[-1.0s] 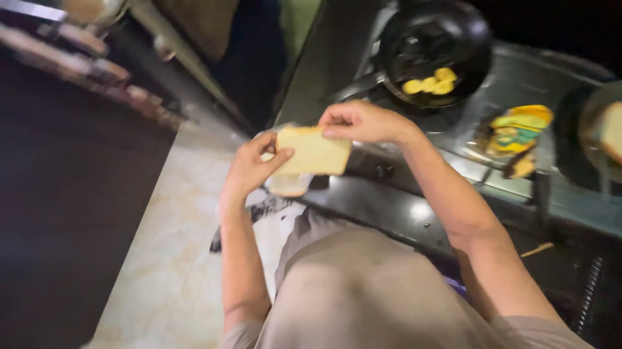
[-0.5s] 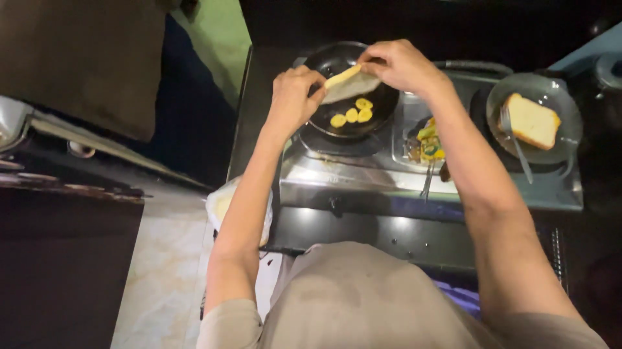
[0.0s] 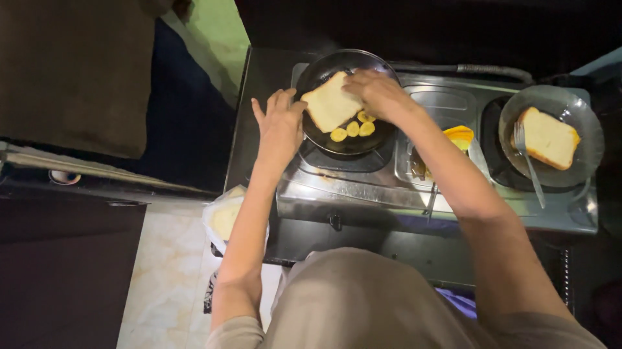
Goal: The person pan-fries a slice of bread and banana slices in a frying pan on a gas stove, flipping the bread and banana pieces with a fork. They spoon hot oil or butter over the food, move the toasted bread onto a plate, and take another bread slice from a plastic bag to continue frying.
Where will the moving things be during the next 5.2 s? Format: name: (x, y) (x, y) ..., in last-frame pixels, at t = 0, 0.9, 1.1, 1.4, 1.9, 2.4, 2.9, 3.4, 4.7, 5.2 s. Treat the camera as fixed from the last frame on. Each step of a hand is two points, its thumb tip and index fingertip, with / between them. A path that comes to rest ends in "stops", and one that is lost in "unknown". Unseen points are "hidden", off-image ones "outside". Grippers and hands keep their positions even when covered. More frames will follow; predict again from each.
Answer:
white bread slice: (331, 102) (329, 95) (329, 95) (329, 95) (329, 95) (329, 95) (329, 95) (344, 86) (349, 81) (351, 80)
metal fork: (529, 163) (529, 163) (529, 163) (529, 163) (536, 111) (403, 108) (374, 94) (384, 82) (373, 66) (394, 95)
left hand: (296, 120)/(303, 106) (353, 178)/(357, 159) (360, 187)/(363, 170) (362, 194)/(363, 180) (332, 179)/(330, 165) (282, 174)/(270, 154) (275, 170)/(263, 148) stops
right hand: (363, 100)/(348, 92) (482, 168)/(488, 161) (479, 174)/(484, 168) (489, 150)/(504, 142) (543, 131)/(542, 136) (449, 90)/(455, 81) (396, 78)/(397, 68) (405, 64)/(407, 59) (394, 48)/(395, 46) (414, 72)/(415, 71)

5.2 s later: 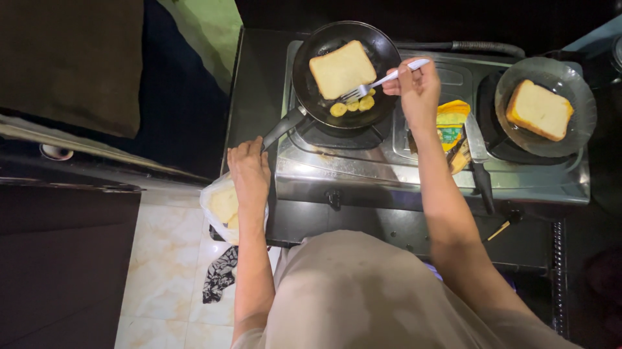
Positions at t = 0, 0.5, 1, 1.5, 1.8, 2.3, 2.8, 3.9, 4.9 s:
metal fork: (383, 80) (382, 85) (386, 84) (382, 81) (375, 86) (367, 85) (401, 77) (394, 84) (359, 85)
right hand: (403, 66)/(404, 65) (399, 69)/(400, 67) (408, 67)/(410, 64) (399, 69)/(401, 67) (392, 72)/(392, 69) (387, 68)/(386, 68) (418, 64)/(418, 62) (412, 73)/(413, 71) (373, 80)/(373, 76)

